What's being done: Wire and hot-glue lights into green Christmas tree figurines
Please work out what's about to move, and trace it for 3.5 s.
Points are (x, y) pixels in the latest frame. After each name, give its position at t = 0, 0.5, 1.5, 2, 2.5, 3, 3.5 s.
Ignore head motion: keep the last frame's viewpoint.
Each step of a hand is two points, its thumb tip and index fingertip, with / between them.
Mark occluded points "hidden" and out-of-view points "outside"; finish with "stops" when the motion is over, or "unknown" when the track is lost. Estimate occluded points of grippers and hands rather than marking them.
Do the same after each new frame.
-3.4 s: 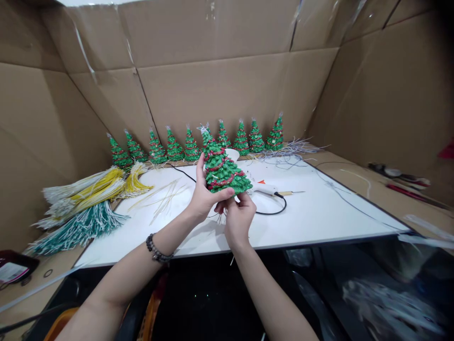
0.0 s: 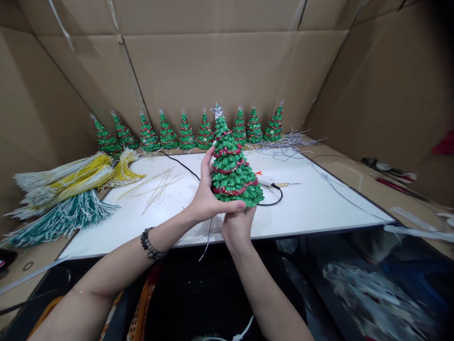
green Christmas tree figurine: (231, 168) (233, 170) (236, 174) (235, 172) (237, 176) (229, 165) (210, 181)
left hand: (248, 206)/(214, 145) (246, 209)/(219, 146) (244, 218)/(224, 148) (241, 213)/(221, 147) (243, 215)/(221, 148) (226, 199)/(210, 141) unknown
right hand: (227, 191)/(233, 180) (234, 186)/(239, 176) (233, 192)/(236, 180) (227, 197)/(234, 187) (229, 195)/(236, 185) (232, 207)/(226, 202) (228, 232)/(233, 172)

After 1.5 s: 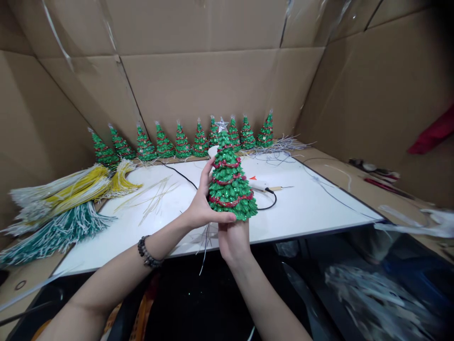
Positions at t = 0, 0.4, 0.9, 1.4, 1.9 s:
green Christmas tree figurine: (229, 181) (228, 179) (230, 183) (222, 173) (203, 189)
left hand: (237, 224)/(217, 157) (235, 218)/(214, 156) (236, 221)/(214, 157) (219, 206)/(203, 151) unknown
right hand: (227, 199)/(230, 187) (221, 204)/(228, 194) (223, 202)/(229, 192) (226, 214)/(221, 209) (221, 238)/(225, 180)

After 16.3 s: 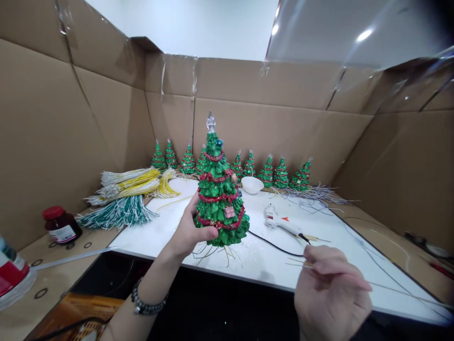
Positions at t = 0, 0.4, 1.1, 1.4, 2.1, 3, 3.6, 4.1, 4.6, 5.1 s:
green Christmas tree figurine: (219, 192) (222, 199) (227, 196) (233, 199) (237, 197) (240, 195) (258, 185) (252, 185) (249, 189) (247, 186)
yellow and white light wire pair: (376, 286) (338, 261) (297, 235) (306, 236) (311, 285) (284, 275) (265, 205) (251, 196) (256, 224) (246, 221)
left hand: (217, 234)/(217, 187) (216, 248)/(224, 190) (238, 216)/(220, 199) (242, 219)/(222, 201) (253, 231)/(221, 202) (253, 227)/(226, 200) (263, 216)/(243, 189) (259, 216)/(238, 192) (259, 206)/(237, 193) (251, 192)/(239, 192)

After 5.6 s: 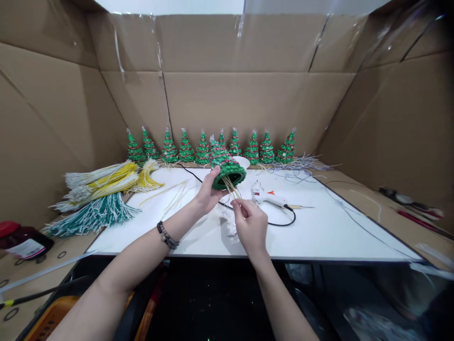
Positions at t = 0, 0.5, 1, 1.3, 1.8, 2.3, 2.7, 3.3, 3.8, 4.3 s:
green Christmas tree figurine: (226, 167) (216, 157) (222, 158) (224, 159) (211, 155) (223, 165) (229, 169) (218, 163) (220, 165) (223, 163)
white hot glue gun: (267, 197) (267, 197) (267, 197) (267, 197) (267, 197) (267, 197) (267, 197) (263, 194) (285, 175) (261, 187)
yellow and white light wire pair: (233, 192) (234, 206) (251, 200) (250, 204) (235, 195) (228, 204) (229, 206) (235, 207) stops
left hand: (221, 165)/(226, 171) (220, 166)/(209, 166) (232, 179)/(210, 166) (229, 180)/(213, 165) (223, 171)/(202, 165) (226, 174)/(214, 170) (224, 173)/(226, 175) (235, 182)/(211, 160) (234, 181)/(213, 161) (238, 186)/(216, 158)
right hand: (235, 202)/(231, 204) (239, 230)/(238, 235) (265, 217)/(268, 218) (265, 227)/(264, 231) (269, 220)/(266, 234) (226, 185)/(223, 189) (233, 189)/(224, 190) (276, 201)/(263, 191) (270, 181)/(269, 185) (262, 195)/(270, 199)

